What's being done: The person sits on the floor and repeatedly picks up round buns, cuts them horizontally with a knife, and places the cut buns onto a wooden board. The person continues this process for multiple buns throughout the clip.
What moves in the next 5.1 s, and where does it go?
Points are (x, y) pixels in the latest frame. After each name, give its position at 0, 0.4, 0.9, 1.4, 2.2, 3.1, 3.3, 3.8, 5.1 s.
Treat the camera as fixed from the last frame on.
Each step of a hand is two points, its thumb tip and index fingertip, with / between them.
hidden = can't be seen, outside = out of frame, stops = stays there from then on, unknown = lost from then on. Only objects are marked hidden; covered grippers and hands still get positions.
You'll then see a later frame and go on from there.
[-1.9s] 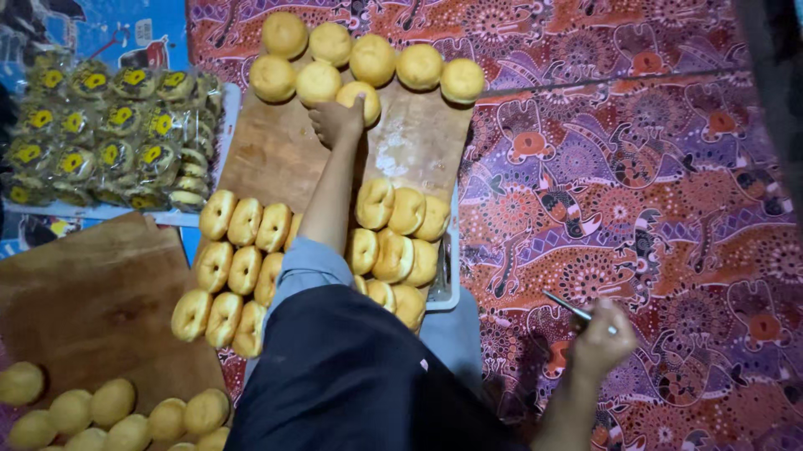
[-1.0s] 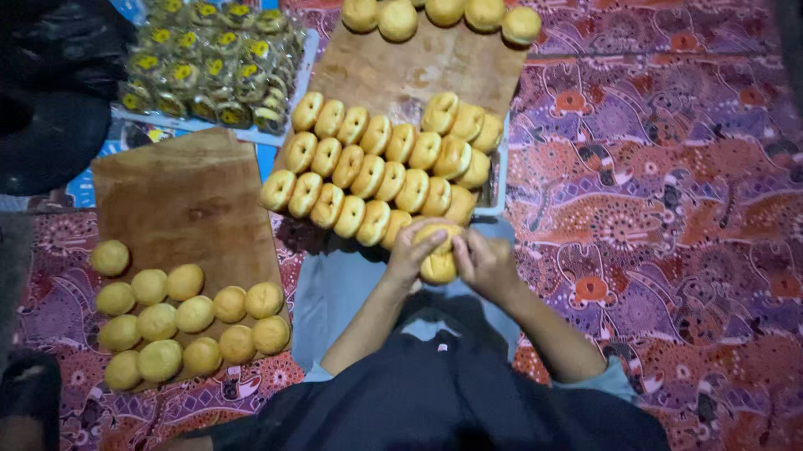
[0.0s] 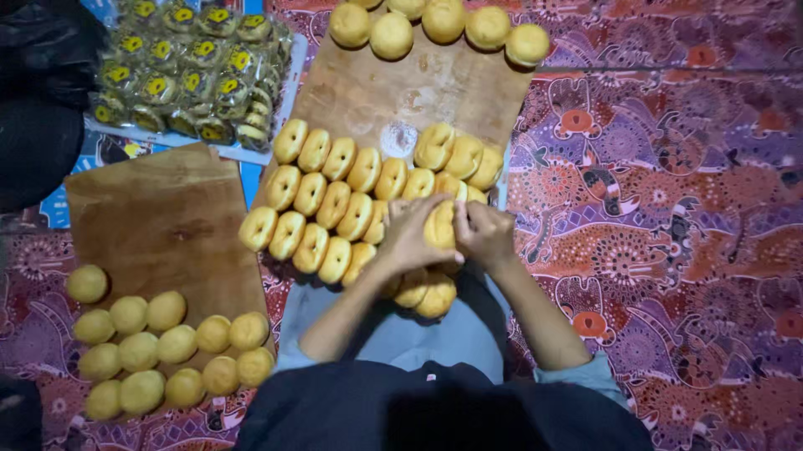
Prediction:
small metal knife: hidden (564, 202) (547, 195) (469, 213) hidden (564, 187) (592, 192) (594, 207) (467, 236)
round golden bun: (442, 225) (412, 124) (416, 115) stops
round golden bun: (391, 36) (391, 36) (404, 3) (416, 211) (439, 295) (392, 114) (391, 102) stops
round golden bun: (350, 25) (350, 25) (350, 25) (350, 25) (350, 25) (350, 25) (350, 25) (373, 46) (421, 206)
left hand: (454, 259)/(444, 198) (409, 159)/(410, 113) (413, 13)/(385, 1) (400, 198)/(400, 173) (443, 258)/(449, 243) (390, 145)/(402, 100) (364, 51)/(351, 39) (373, 65)/(347, 49) (390, 186)/(398, 176)
right hand: (460, 208)/(468, 220) (589, 186)/(577, 196) (554, 201)/(554, 192) (479, 214)/(482, 212) (457, 260)/(463, 269) (595, 166)/(581, 182) (621, 176)/(604, 193) (622, 193)/(608, 203) (477, 237)/(483, 234)

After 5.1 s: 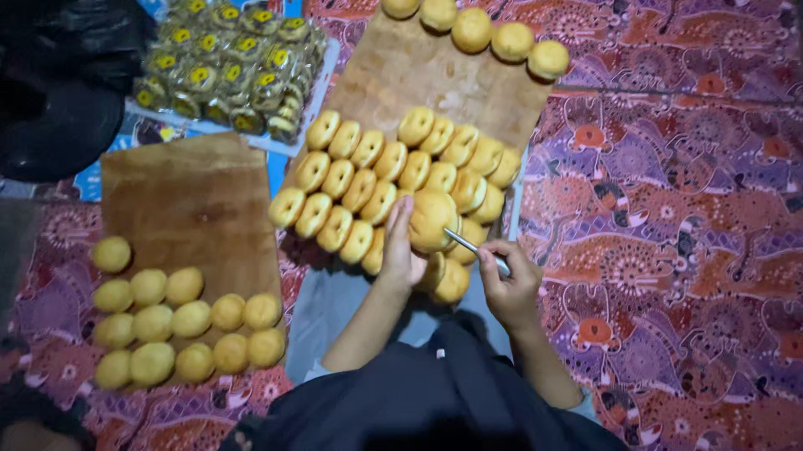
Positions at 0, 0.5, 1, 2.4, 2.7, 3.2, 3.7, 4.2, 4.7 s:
small metal knife: (476, 251) (461, 300) hidden (591, 266) (596, 269) (544, 236) (472, 295) hidden hidden
round golden bun: (432, 220) (433, 287) (434, 268) (389, 108) stops
round golden bun: (548, 59) (548, 59) (548, 59) (548, 59) (541, 59) (488, 200) (437, 282) (441, 301) (408, 255)
left hand: (404, 200)/(412, 191) (441, 269)/(444, 248) (414, 248)/(422, 238) (490, 66)/(479, 54) (555, 68)/(541, 36) (478, 182)/(473, 168) (444, 268)/(452, 249) (434, 264)/(443, 252) (427, 248)/(420, 219)
right hand: (485, 251)/(491, 249) (460, 276)/(461, 286) (456, 251)/(460, 265) (615, 255)/(600, 264) (622, 262)/(608, 269) (555, 237)/(556, 235) (478, 280)/(481, 290) (464, 264)/(463, 273) (433, 226)/(441, 237)

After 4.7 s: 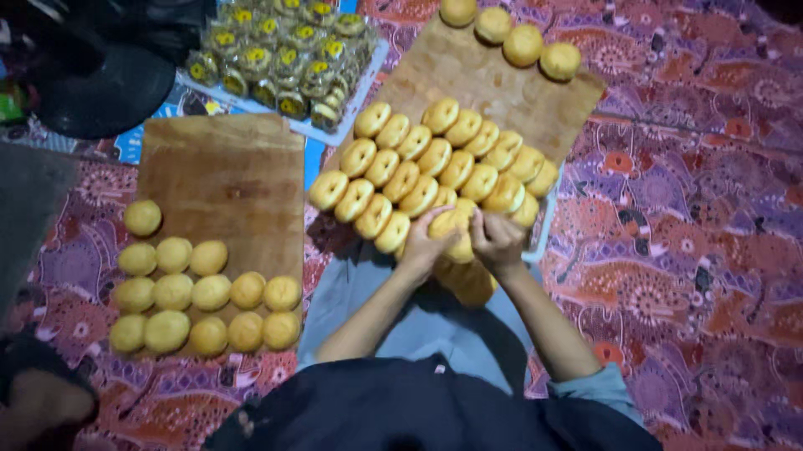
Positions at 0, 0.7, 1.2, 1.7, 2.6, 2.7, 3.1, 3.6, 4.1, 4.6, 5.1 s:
small metal knife: hidden (612, 232) (622, 275) (561, 217) (507, 269) (502, 274) hidden hidden hidden hidden (606, 243)
round golden bun: (453, 233) (413, 86) (421, 71) stops
round golden bun: (560, 60) (560, 60) (567, 39) (505, 171) (463, 259) (464, 260) (467, 265) (466, 256) (458, 259) (468, 214) (400, 63)
left hand: (468, 231)/(461, 205) (404, 110)/(410, 98) (578, 53)/(561, 8) (489, 152)/(496, 145) (466, 239)/(468, 223) (462, 237)/(465, 221) (468, 242)/(474, 228) (455, 232)/(462, 222) (448, 229)/(456, 222) (468, 252)/(470, 195) (394, 89)/(400, 50)
right hand: (474, 212)/(480, 224) (640, 219)/(628, 227) (649, 264)/(636, 271) (574, 216)/(574, 215) (500, 259)/(501, 269) (509, 254)/(507, 264) (499, 240)/(499, 251) (489, 230)/(491, 242) (470, 234)/(475, 242) (488, 200)/(490, 207) (633, 230)/(617, 239)

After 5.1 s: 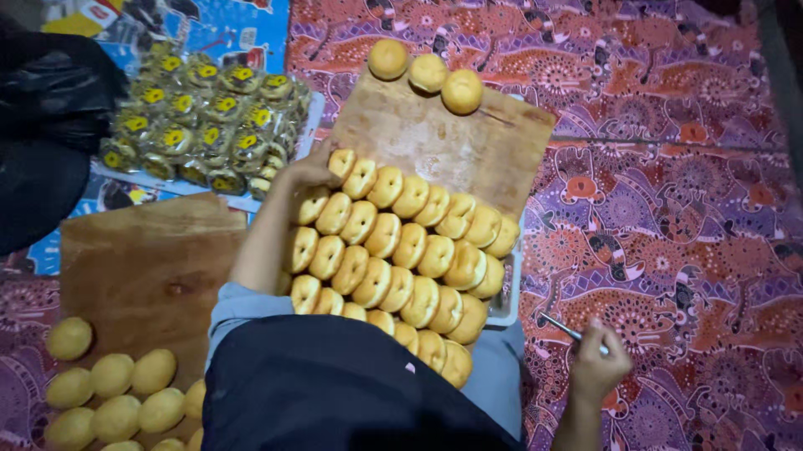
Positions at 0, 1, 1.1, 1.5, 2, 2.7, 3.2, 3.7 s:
small metal knife: (573, 333) (581, 342) (563, 342) (526, 329) (466, 409) hidden hidden hidden
round golden bun: (462, 91) (515, 117) (518, 158) (460, 323) (428, 405) (438, 391) (438, 377) (463, 370)
left hand: (340, 183)/(340, 142) (513, 136)/(504, 109) (514, 181)/(501, 137) (440, 328)/(428, 270) (415, 379)/(422, 340) (422, 352)/(428, 336) (424, 347)/(435, 333) (442, 337)/(449, 317)
right hand: (597, 320)/(584, 328) (603, 337)/(597, 337) (586, 331)/(577, 337) (549, 328)/(537, 331) (482, 396)/(486, 402) (467, 362)/(464, 361) (465, 344)/(466, 350) (496, 338)/(493, 343)

